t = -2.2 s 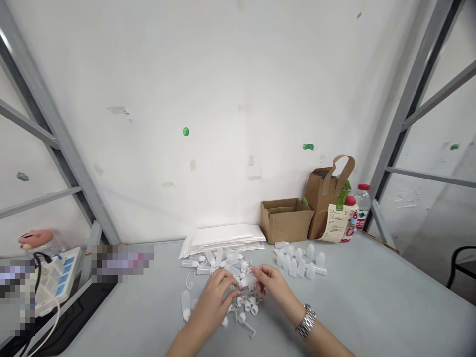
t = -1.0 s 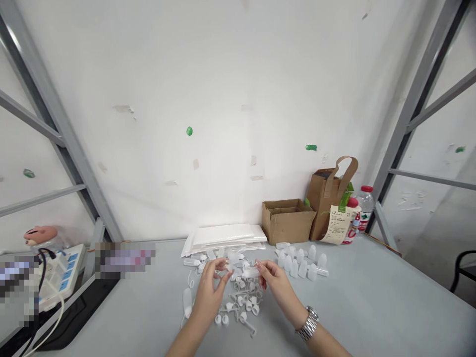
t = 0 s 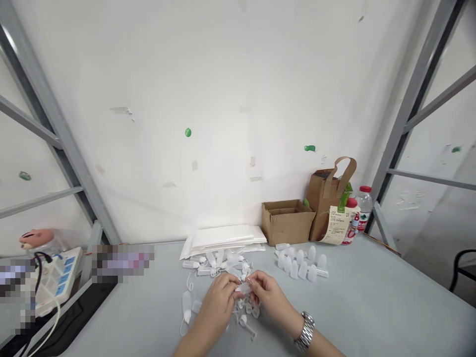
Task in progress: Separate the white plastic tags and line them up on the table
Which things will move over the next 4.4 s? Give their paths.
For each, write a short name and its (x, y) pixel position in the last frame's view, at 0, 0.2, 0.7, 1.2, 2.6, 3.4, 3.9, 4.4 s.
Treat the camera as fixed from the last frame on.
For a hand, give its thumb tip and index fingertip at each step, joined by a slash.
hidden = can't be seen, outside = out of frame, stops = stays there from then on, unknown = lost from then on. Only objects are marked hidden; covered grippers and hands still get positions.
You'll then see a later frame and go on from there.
translucent white plastic tube: (245, 288) (245, 284) (249, 290) (248, 287) (249, 289) (250, 282) (286, 249) (282, 264)
left hand: (238, 289)/(244, 296) (236, 285)/(242, 296) (237, 283)/(242, 294) (236, 280)/(241, 288) (233, 280)/(236, 293) (238, 285)/(241, 301) (235, 284)/(232, 263) (213, 274)/(217, 262)
right hand: (247, 277)/(248, 286) (248, 279)/(246, 283) (248, 277)/(247, 289) (247, 279)/(240, 286) (249, 293)/(245, 286) (258, 283)/(246, 282) (282, 248)/(283, 246) (283, 270)/(281, 268)

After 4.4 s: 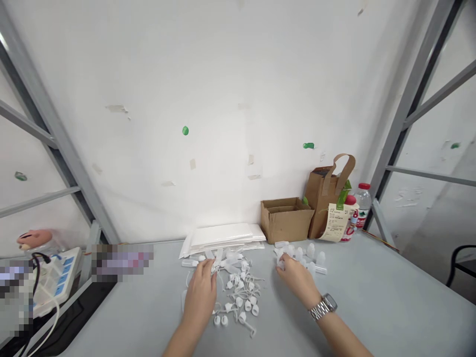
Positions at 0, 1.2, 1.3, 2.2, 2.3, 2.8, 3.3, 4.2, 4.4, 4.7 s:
translucent white plastic tube: hidden (210, 265) (217, 267) (251, 263) (249, 264) (249, 279) (249, 279) (250, 272) stops
left hand: (212, 272)/(217, 260) (213, 267)/(213, 261) (217, 269)/(217, 257) (242, 288)/(243, 278) (242, 289)/(244, 283) (238, 286)/(241, 300) (238, 285)/(241, 300) (238, 282)/(233, 274) (234, 280)/(225, 270) (239, 283)/(236, 279)
right hand: (282, 267)/(280, 265) (261, 266)/(260, 264) (254, 275)/(250, 269) (248, 270)/(250, 278) (248, 271)/(249, 280) (251, 264)/(260, 280) (252, 265)/(260, 280) (254, 264)/(256, 275) (252, 266)/(253, 279) (253, 263)/(255, 284)

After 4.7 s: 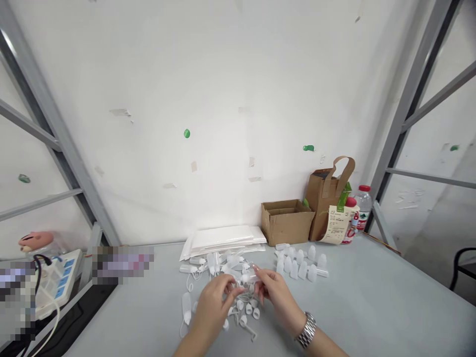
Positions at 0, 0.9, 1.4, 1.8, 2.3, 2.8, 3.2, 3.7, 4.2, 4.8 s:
translucent white plastic tube: (249, 276) (245, 283) (248, 283) (245, 283) (255, 277) (248, 282) (245, 294) (250, 281) (266, 263) (289, 275)
white plastic cap with loop: (241, 284) (237, 285) (238, 284) (237, 282) (231, 278) (237, 283) (231, 284) (211, 271) (223, 277) hidden
left hand: (240, 286)/(236, 282) (237, 280)/(233, 299) (239, 278)/(232, 300) (237, 277)/(233, 299) (233, 277)/(229, 297) (239, 285)/(239, 280) (230, 279)/(231, 296) (214, 270)/(214, 285) (220, 276)/(222, 282) (217, 281)/(218, 277)
right hand: (254, 265)/(256, 286) (248, 277)/(245, 280) (250, 273)/(245, 282) (248, 283)/(240, 280) (260, 282)/(251, 277) (255, 287)/(244, 278) (244, 299)/(242, 293) (251, 286)/(245, 277) (264, 268)/(266, 266) (291, 274)/(292, 272)

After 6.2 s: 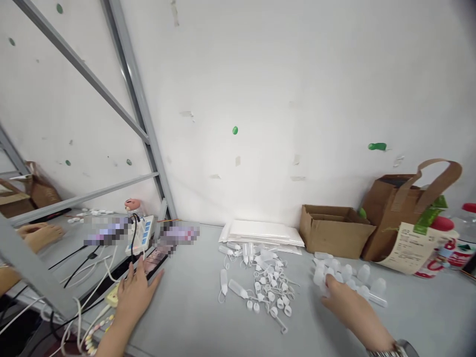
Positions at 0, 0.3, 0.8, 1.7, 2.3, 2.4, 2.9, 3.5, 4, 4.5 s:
translucent white plastic tube: (325, 289) (332, 286) (335, 286) (333, 282) (331, 278) stops
translucent white plastic tube: (245, 251) (245, 251) (245, 251) (248, 248) (277, 278) (275, 275) (284, 276) (279, 273) (281, 276) (279, 279)
left hand: (159, 270)/(141, 257) (165, 264)/(154, 250) (173, 255)/(161, 242) (248, 251)/(245, 253) (275, 286)/(274, 279) (274, 284)/(273, 277) (273, 280)/(272, 275) (262, 260)/(266, 278) (272, 278)/(274, 270) (272, 276)/(273, 287)
right hand: (333, 296)/(327, 293) (338, 294)/(333, 296) (335, 290)/(335, 295) (300, 271)/(310, 275) (280, 277)/(279, 277) (282, 274)/(282, 279) (291, 267)/(293, 279) (290, 270)/(288, 277) (290, 269)/(292, 282) (284, 274)/(286, 285)

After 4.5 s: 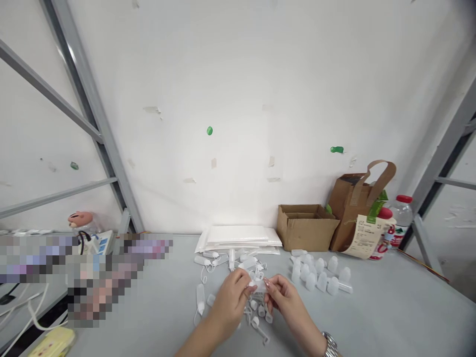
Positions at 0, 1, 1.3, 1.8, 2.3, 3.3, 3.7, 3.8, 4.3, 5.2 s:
translucent white plastic tube: (260, 286) (257, 286) (259, 291) (266, 278) (297, 266) (313, 282) (313, 289) stops
translucent white plastic tube: (231, 257) (231, 257) (231, 257) (231, 257) (231, 257) (231, 259) (253, 273) (257, 282) stops
white plastic cap with loop: (251, 284) (250, 282) (249, 284) (241, 270) hidden hidden hidden hidden hidden hidden
white plastic cap with loop: (231, 266) (231, 266) (231, 266) (231, 266) (230, 266) (227, 266) (242, 276) (248, 283) (251, 283) (248, 278)
left hand: (253, 284)/(254, 296) (250, 277)/(251, 299) (249, 276)/(251, 299) (243, 270)/(243, 289) (231, 265)/(230, 263) (227, 267)/(227, 264) (244, 277)/(249, 273) (249, 284)/(256, 280) (249, 281)/(253, 285) (239, 268)/(242, 282)
right hand: (265, 280)/(267, 290) (263, 290)/(252, 286) (266, 294)/(255, 285) (277, 282)/(266, 278) (297, 275)/(298, 277) (298, 266)/(310, 274) (272, 277)/(270, 263) (266, 283)/(263, 266) (265, 278)/(260, 284) (262, 287)/(259, 286)

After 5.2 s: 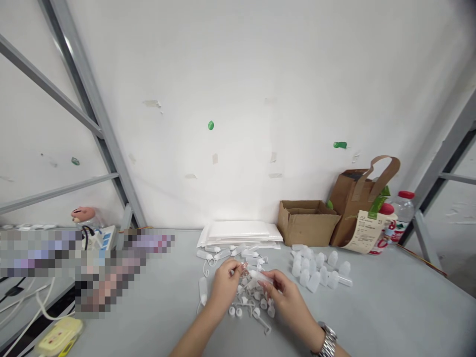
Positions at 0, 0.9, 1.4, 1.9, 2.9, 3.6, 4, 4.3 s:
translucent white plastic tube: (260, 277) (265, 279) (263, 277) (264, 279) (263, 275) (263, 283) (280, 275) (368, 261)
left hand: (241, 262)/(243, 275) (253, 275)/(256, 287) (251, 272)/(253, 286) (251, 273)/(254, 286) (255, 277)/(256, 279) (251, 275)/(255, 279) (243, 266)/(248, 278) (244, 267)/(242, 272)
right hand: (263, 280)/(260, 279) (265, 280)/(260, 278) (266, 278)/(261, 276) (265, 279)/(259, 279) (273, 282)/(261, 273) (272, 286)/(261, 281) (295, 273)/(283, 276) (359, 265)/(364, 266)

